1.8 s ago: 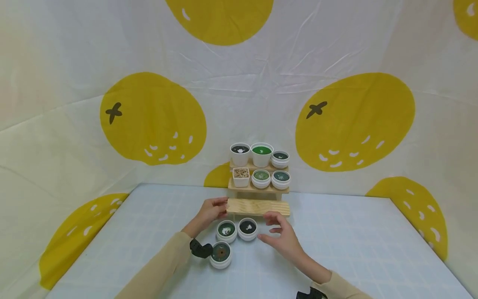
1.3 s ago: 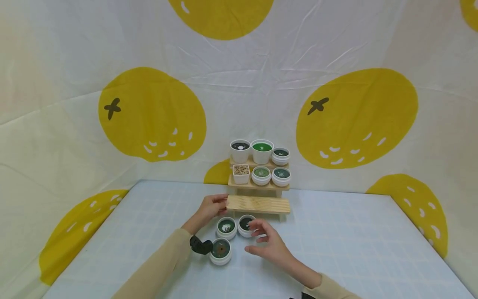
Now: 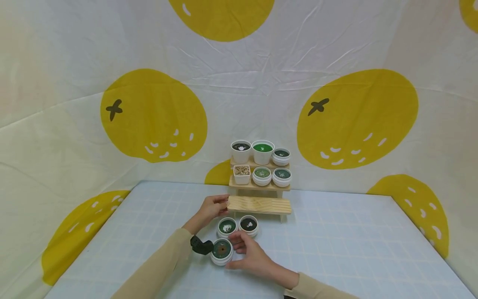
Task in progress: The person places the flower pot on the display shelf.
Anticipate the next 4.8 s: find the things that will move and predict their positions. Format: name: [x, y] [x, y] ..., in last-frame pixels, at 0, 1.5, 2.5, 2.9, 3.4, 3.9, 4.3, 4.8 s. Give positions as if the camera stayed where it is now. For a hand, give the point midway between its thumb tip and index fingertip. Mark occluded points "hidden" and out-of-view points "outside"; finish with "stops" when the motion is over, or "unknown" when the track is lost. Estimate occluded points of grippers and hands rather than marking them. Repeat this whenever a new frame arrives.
white round pot with grey-green top and brown center: [221, 252] [226, 255] [245, 248] [250, 231] [250, 214] [247, 204] [245, 203] [244, 202]
right hand: [226, 254] [225, 258] [244, 252] [249, 236] [249, 217] [246, 206] stops

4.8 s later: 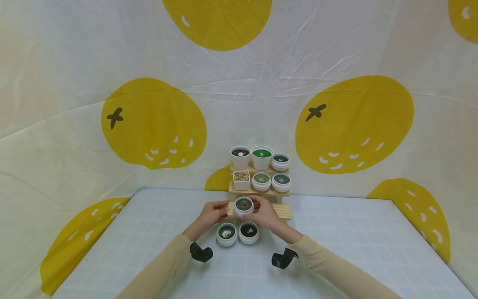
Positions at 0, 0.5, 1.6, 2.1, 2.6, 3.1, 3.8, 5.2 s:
right hand: [242, 210] [241, 208] [249, 216] [255, 232] [256, 239] [252, 238] [248, 236] [253, 240]

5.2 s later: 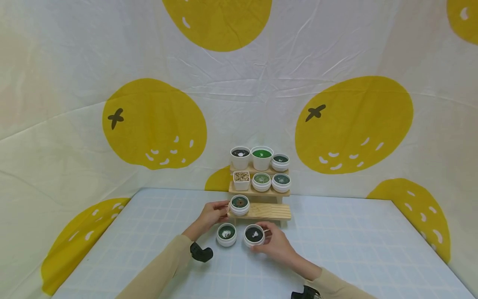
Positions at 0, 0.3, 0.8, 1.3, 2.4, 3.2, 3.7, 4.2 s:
white round pot with black top and white mark: [254, 236] [256, 232] [262, 221] [264, 213] [262, 207] stops
right hand: [253, 240] [256, 236] [261, 225] [263, 215] [263, 209] [265, 208] [264, 214] [258, 221]

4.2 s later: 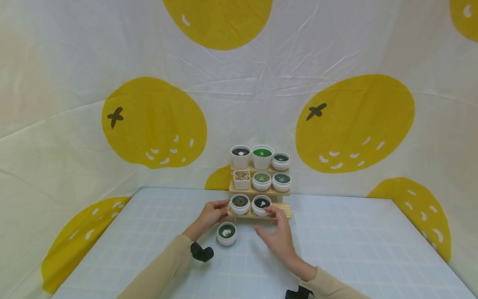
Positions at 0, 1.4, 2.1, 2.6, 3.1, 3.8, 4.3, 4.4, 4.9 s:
white round pot with dark green top and white patch: [226, 233] [226, 233] [226, 233] [226, 233] [227, 233] [228, 238] [241, 242] [245, 241] [267, 226]
right hand: [259, 220] [239, 237] [232, 237] [231, 237] [228, 237] [228, 242] [241, 246] [244, 245] [267, 228]

